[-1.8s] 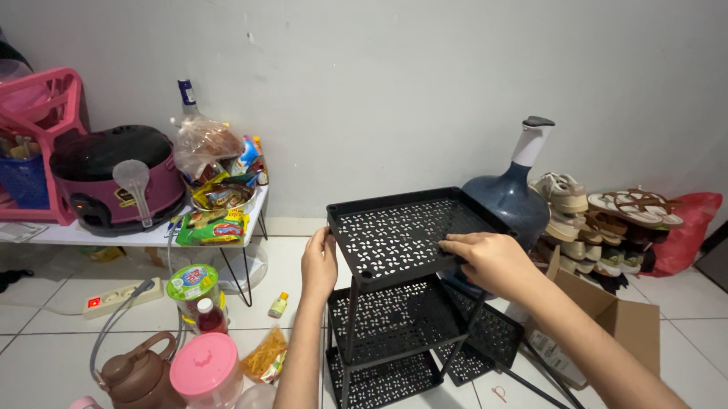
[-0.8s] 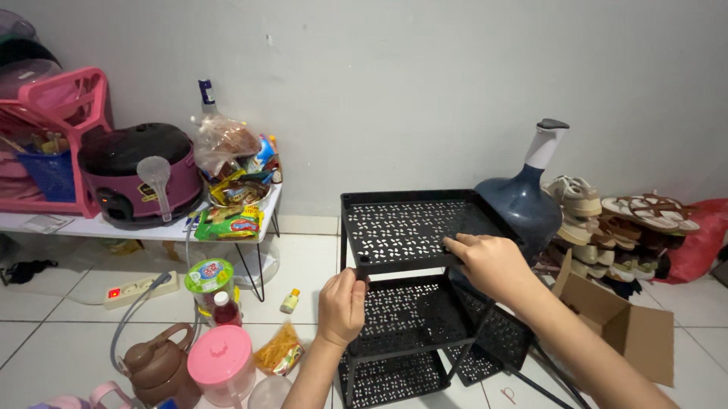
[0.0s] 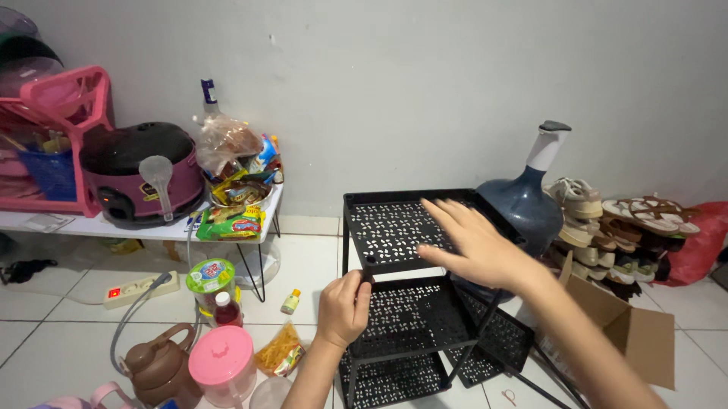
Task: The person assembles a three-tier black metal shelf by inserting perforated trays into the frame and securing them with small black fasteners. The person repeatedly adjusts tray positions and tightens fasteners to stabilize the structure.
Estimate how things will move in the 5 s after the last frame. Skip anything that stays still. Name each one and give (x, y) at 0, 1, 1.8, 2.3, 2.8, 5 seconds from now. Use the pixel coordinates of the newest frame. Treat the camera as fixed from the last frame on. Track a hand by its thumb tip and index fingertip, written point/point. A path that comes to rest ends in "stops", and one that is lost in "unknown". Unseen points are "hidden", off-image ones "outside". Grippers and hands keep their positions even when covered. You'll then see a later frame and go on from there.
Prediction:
black three-tier shelf with perforated trays: (412, 289) (407, 285) (399, 289) (402, 282) (401, 278) (417, 274)
left hand: (367, 282)/(362, 287) (340, 225)/(331, 208) (343, 228)/(344, 218) (343, 229)/(344, 222) (340, 230)/(342, 221) (318, 240)/(308, 240)
right hand: (423, 252)/(430, 201) (365, 198)/(351, 191) (356, 203)/(347, 198) (308, 142)/(321, 100) (314, 142)/(331, 108) (467, 171)/(474, 147)

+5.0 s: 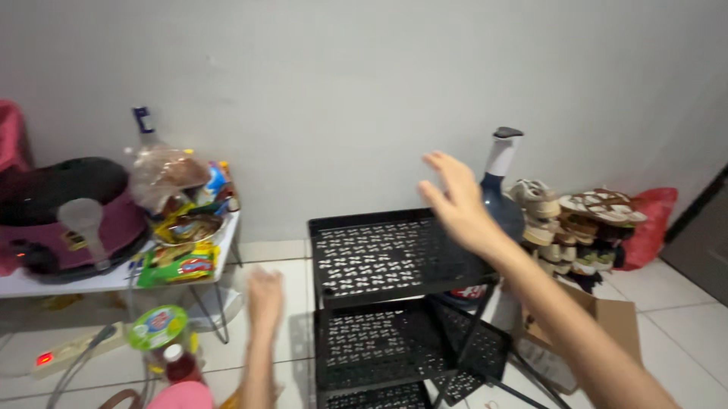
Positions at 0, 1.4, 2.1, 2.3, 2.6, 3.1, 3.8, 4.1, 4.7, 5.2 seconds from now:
black three-tier shelf with perforated trays: (387, 307) (397, 302) (393, 299) (402, 297) (392, 298) (400, 298) (380, 300) (373, 298) (367, 296) (384, 293)
left hand: (279, 277)/(269, 278) (482, 272)/(479, 271) (478, 277)/(476, 272) (474, 275)/(471, 271) (465, 277)/(457, 274) (450, 269)/(444, 274) (339, 285)/(309, 281) (347, 345)/(308, 341) (349, 355)/(315, 337) (375, 282)/(363, 262)
right hand: (424, 193)/(427, 166) (462, 291)/(456, 283) (469, 303)/(459, 285) (497, 243)/(504, 209) (487, 177)/(509, 128) (476, 209)/(481, 188) (424, 339)/(422, 322) (393, 325)/(397, 346) (385, 331)/(385, 356) (459, 288)/(468, 272)

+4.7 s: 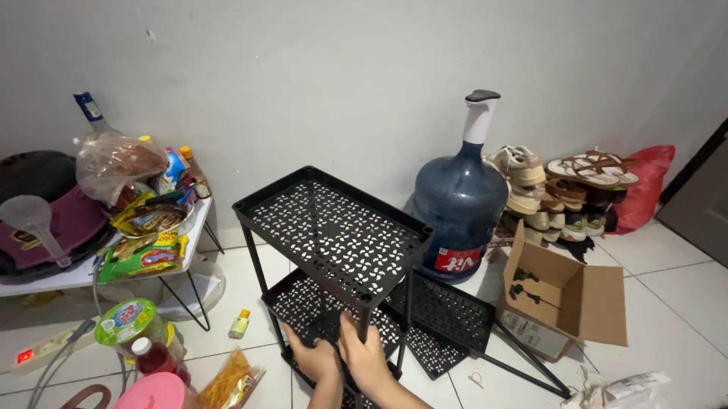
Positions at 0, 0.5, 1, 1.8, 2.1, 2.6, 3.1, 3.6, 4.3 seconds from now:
black three-tier shelf with perforated trays: (334, 282) (338, 280) (335, 277) (339, 273) (340, 272) (338, 270) (330, 273) (320, 279) (337, 291)
left hand: (318, 342)/(284, 324) (313, 271)/(302, 249) (404, 274)/(394, 277) (383, 278)/(403, 248) (374, 281)/(401, 252) (371, 282)/(379, 265) (354, 267)/(355, 251) (272, 246)/(273, 221) (298, 297)/(309, 327)
right hand: (343, 319)/(343, 345) (420, 273)/(431, 255) (413, 263)/(418, 239) (400, 276)/(399, 268) (399, 280)/(398, 273) (421, 183)/(432, 147) (352, 202)/(369, 164) (338, 219)/(357, 176) (295, 245)/(307, 192)

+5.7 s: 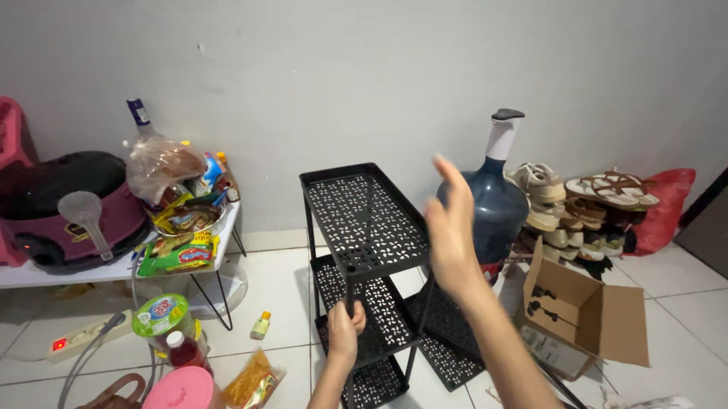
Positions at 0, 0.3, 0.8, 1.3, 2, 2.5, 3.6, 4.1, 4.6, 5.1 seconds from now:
black three-tier shelf with perforated trays: (364, 278) (363, 283) (368, 284) (372, 283) (355, 274) (355, 274) (352, 265) (359, 273) (375, 279) (377, 279)
left hand: (343, 301)/(353, 321) (348, 300)/(358, 320) (347, 299)/(359, 317) (352, 301)/(363, 314) (308, 296)/(315, 302) (375, 358)/(375, 325) (371, 337)/(371, 309) (321, 280)/(321, 279) (292, 255)/(264, 244) (351, 272)/(358, 252)
right hand: (430, 207)/(441, 165) (282, 270)/(302, 195) (289, 253)/(316, 189) (294, 256)/(318, 194) (396, 319)/(397, 316) (413, 198)/(430, 159) (445, 232)/(433, 213) (389, 282)/(388, 286) (386, 297)/(387, 288) (440, 252)/(433, 259)

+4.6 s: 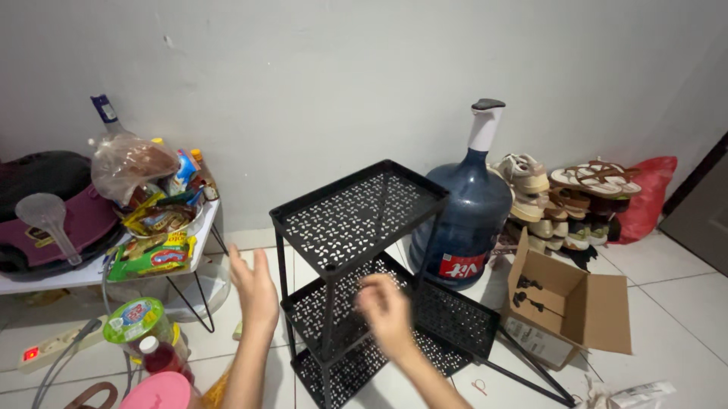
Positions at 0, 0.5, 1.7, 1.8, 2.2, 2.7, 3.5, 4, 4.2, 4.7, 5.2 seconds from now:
left hand: (267, 253)/(238, 241) (326, 268)/(334, 247) (397, 272)/(388, 260) (409, 280)/(394, 262) (413, 279)/(421, 269) (398, 282)/(410, 286) (384, 281)/(396, 280) (379, 289)/(387, 283) (378, 291)/(385, 288) (377, 299)/(380, 286) (375, 297)/(379, 288)
right hand: (366, 292)/(367, 283) (423, 245)/(416, 252) (454, 249)/(452, 219) (446, 252)/(435, 216) (430, 261)/(425, 238) (417, 264)/(413, 245) (338, 205)/(353, 164) (334, 238)/(352, 209) (330, 218)/(350, 181) (317, 228)/(344, 178) (326, 236)/(342, 185)

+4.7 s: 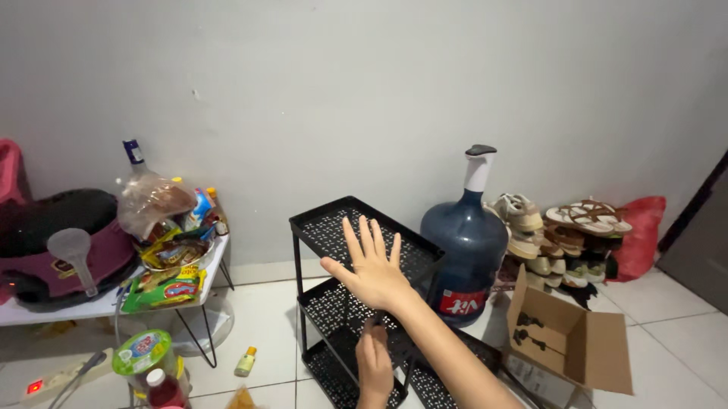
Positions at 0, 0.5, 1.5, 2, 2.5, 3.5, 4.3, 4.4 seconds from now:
black three-tier shelf with perforated trays: (357, 300) (362, 302) (365, 294) (368, 295) (371, 294) (358, 301) (355, 308) (357, 311)
left hand: (380, 335)/(382, 322) (378, 331)/(382, 323) (416, 298)/(421, 264) (409, 302)/(416, 270) (401, 297)/(415, 269) (318, 288)/(336, 280) (296, 319)/(299, 299) (312, 337)/(303, 319)
right hand: (326, 264)/(350, 219) (333, 271)/(349, 225) (416, 307)/(407, 299) (410, 313)/(401, 305) (419, 304)/(416, 287) (365, 256)/(383, 217) (403, 328)/(399, 316) (383, 341)/(382, 353)

